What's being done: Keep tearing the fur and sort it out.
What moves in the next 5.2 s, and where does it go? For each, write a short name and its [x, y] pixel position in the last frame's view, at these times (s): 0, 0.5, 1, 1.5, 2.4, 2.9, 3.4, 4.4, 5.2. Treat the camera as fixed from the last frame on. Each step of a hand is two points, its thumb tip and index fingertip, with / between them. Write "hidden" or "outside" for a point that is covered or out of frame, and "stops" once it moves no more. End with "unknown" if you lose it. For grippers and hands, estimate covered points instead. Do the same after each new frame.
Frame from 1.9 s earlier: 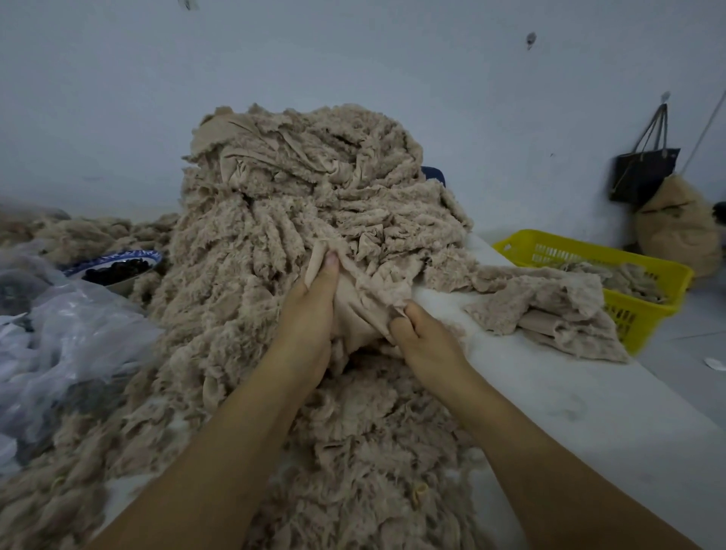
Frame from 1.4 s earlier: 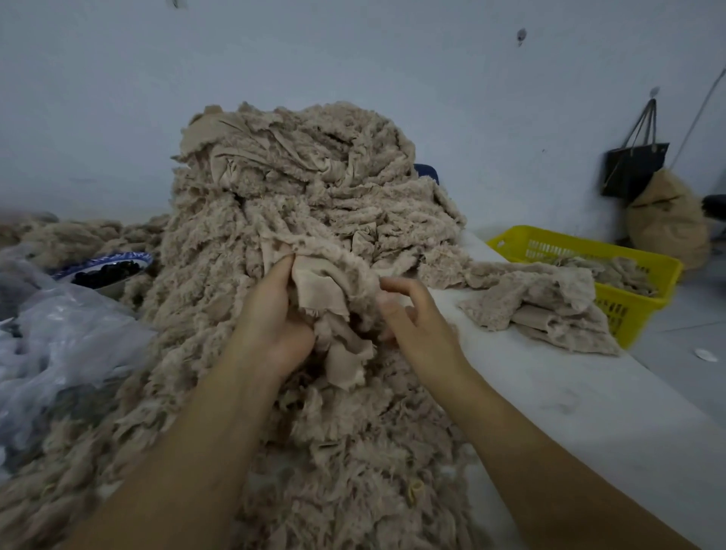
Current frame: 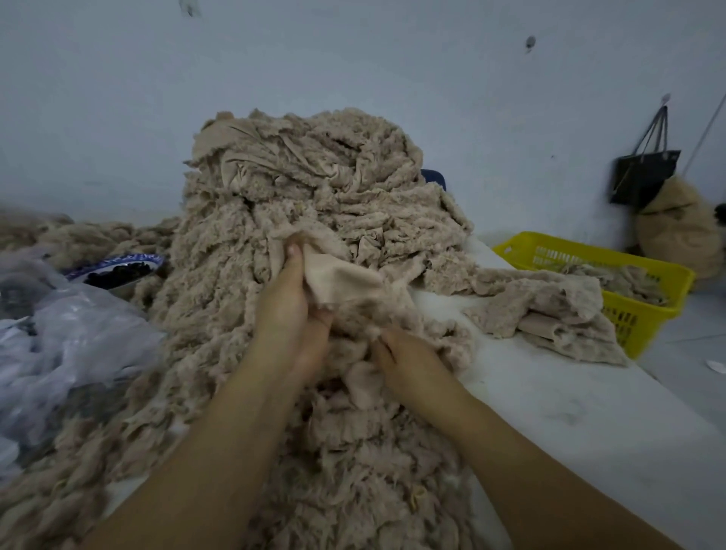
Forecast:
beige fur fabric piece: [349, 293] [358, 326] [359, 309] [297, 278] [392, 323] [342, 306] [351, 319] [392, 328] [382, 344]
left hand: [298, 245]/[318, 244] [378, 282]/[392, 289] [339, 258]/[355, 267] [275, 250]/[300, 244] [394, 369]/[384, 348] [275, 293]/[281, 292] [220, 299]/[229, 289] [393, 297]/[376, 332] [383, 315]/[354, 340]
right hand: [368, 337]/[374, 356] [388, 308]/[378, 273] [390, 290]/[390, 304] [404, 274]/[368, 286] [425, 295]/[421, 308] [406, 318]/[402, 327] [482, 277]/[460, 275] [425, 279]/[401, 303] [411, 279]/[399, 317]

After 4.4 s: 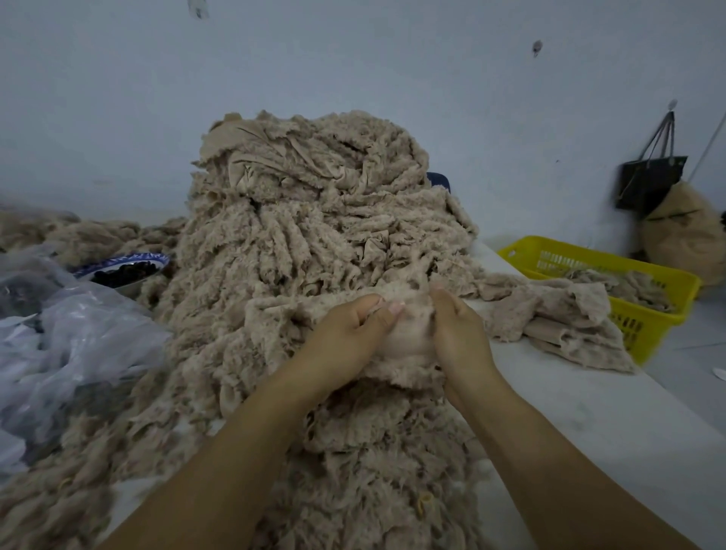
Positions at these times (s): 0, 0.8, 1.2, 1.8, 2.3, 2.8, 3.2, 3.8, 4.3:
beige fur fabric piece: [399, 331] [389, 348] [360, 317] [388, 305] [390, 317] [383, 313] [386, 317] [380, 328] [394, 328]
left hand: [401, 301]/[383, 335] [390, 318]/[362, 343] [328, 262]/[343, 286] [381, 306]/[369, 315] [364, 280]/[366, 309] [380, 272]/[386, 303] [378, 292]/[387, 307] [374, 296]/[388, 306] [379, 303]/[397, 309]
right hand: [433, 282]/[408, 307] [418, 283]/[406, 321] [445, 285]/[443, 309] [415, 292]/[400, 301] [421, 296]/[400, 302] [379, 311]/[362, 318] [355, 328]/[348, 304] [430, 273]/[401, 301] [437, 287]/[425, 300]

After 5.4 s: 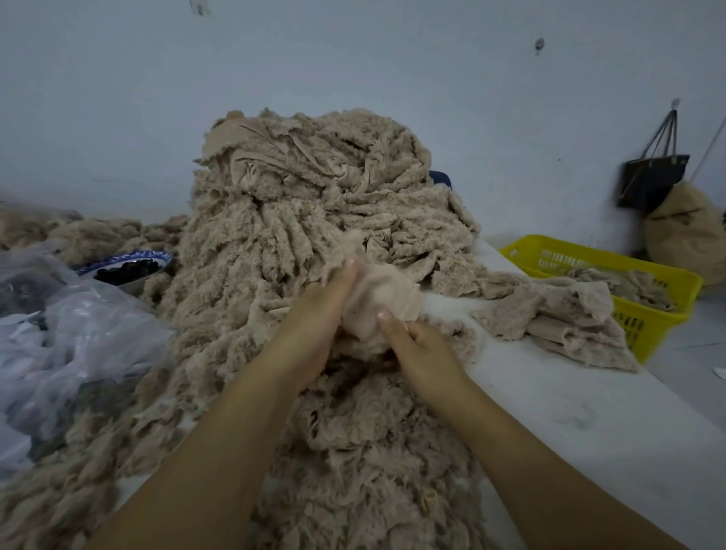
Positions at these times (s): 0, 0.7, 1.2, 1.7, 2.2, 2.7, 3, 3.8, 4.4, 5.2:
beige fur fabric piece: [378, 304] [384, 304] [342, 303] [359, 312] [364, 320] [386, 345] [396, 332] [369, 337] [419, 312] [366, 332]
left hand: [359, 252]/[383, 265] [316, 333]/[325, 321] [297, 286]/[318, 275] [344, 287]/[358, 283] [324, 278]/[363, 279] [389, 329]/[356, 352] [398, 322]/[383, 296] [264, 319]/[258, 309] [421, 305]/[426, 370] [340, 268]/[370, 276]
right hand: [377, 307]/[385, 357] [468, 272]/[436, 276] [420, 317]/[406, 337] [421, 283]/[408, 304] [389, 306]/[397, 317] [424, 288]/[407, 307] [414, 294]/[395, 320] [451, 276]/[458, 312] [449, 269]/[415, 274] [409, 293]/[379, 305]

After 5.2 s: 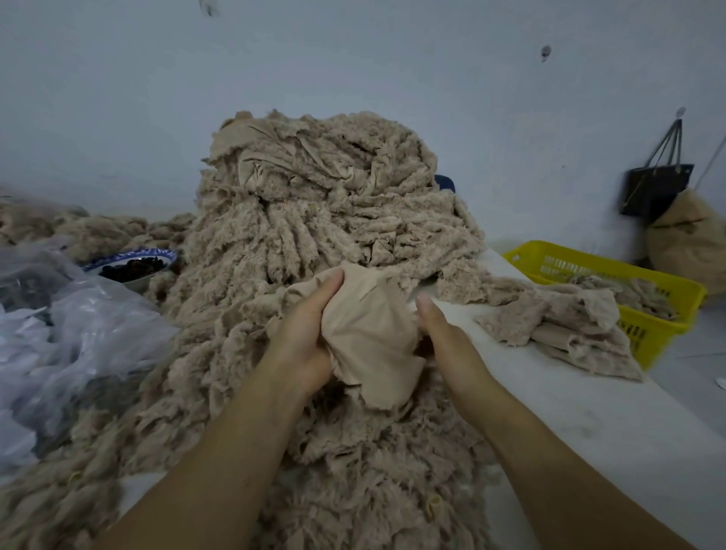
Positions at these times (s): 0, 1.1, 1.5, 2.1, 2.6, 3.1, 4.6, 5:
beige fur fabric piece: [372, 335] [361, 358] [364, 364] [420, 338] [403, 312] [339, 291] [364, 307] [401, 336]
left hand: [348, 270]/[377, 279] [317, 299]/[339, 307] [310, 314]/[327, 313] [327, 260]/[392, 291] [375, 285]/[385, 311] [276, 242]/[304, 234] [347, 289]/[345, 307] [393, 324]/[380, 325]
right hand: [417, 297]/[385, 308] [358, 325]/[390, 348] [372, 319]/[401, 345] [458, 274]/[435, 277] [457, 273]/[430, 282] [398, 310]/[409, 337] [414, 298]/[390, 316] [420, 288]/[387, 309]

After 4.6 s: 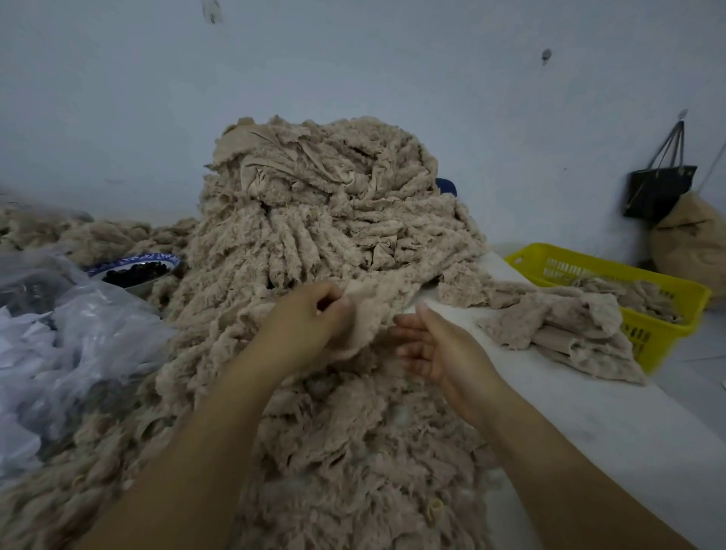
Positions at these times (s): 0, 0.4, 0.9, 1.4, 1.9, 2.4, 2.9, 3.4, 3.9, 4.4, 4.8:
beige fur fabric piece: [365, 312] [402, 341] [385, 349] [387, 349] [406, 363] [399, 370] [373, 338] [356, 338] [385, 344] [382, 338] [388, 342]
left hand: [348, 294]/[346, 312] [394, 329]/[381, 331] [382, 295]/[383, 308] [389, 309]/[380, 328] [406, 334]/[387, 346] [402, 376]/[369, 374] [366, 285]/[358, 309] [352, 267]/[359, 289] [403, 299]/[398, 292] [373, 297]/[370, 321] [384, 305]/[379, 331]
right hand: [415, 303]/[392, 321] [421, 293]/[388, 315] [389, 323]/[378, 336] [394, 308]/[374, 310] [441, 299]/[417, 306] [430, 320]/[414, 337] [437, 306]/[422, 298] [380, 346]/[387, 355] [401, 315]/[405, 325] [403, 304]/[393, 295] [413, 312]/[411, 330]

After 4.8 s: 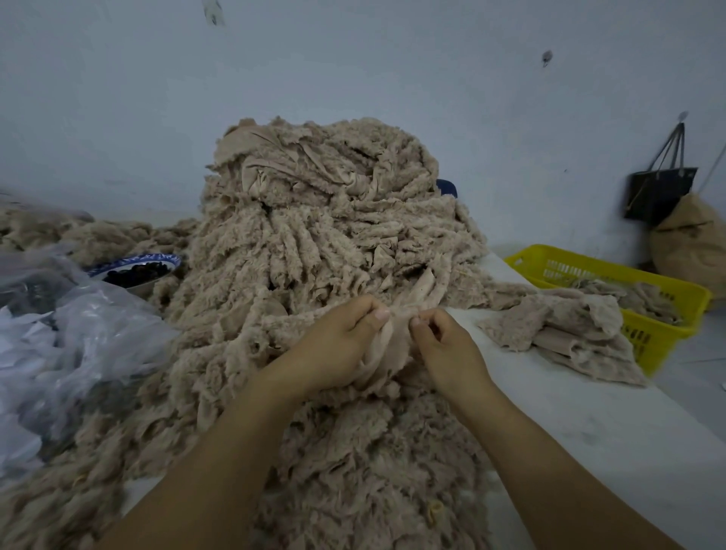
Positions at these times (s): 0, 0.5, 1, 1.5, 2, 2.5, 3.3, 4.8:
beige fur fabric piece: [388, 342] [395, 333] [390, 329] [390, 340] [418, 343] [386, 331] [383, 314] [391, 321]
left hand: [384, 306]/[379, 331] [378, 295]/[373, 324] [384, 288]/[384, 315] [397, 309]/[378, 333] [447, 349]/[422, 369] [395, 287]/[375, 328] [293, 329]/[305, 309] [314, 312]/[303, 312]
right hand: [413, 313]/[411, 331] [433, 307]/[433, 326] [410, 313]/[421, 332] [404, 300]/[386, 298] [441, 311]/[428, 318] [372, 329]/[379, 350] [473, 299]/[460, 291] [445, 307]/[458, 339]

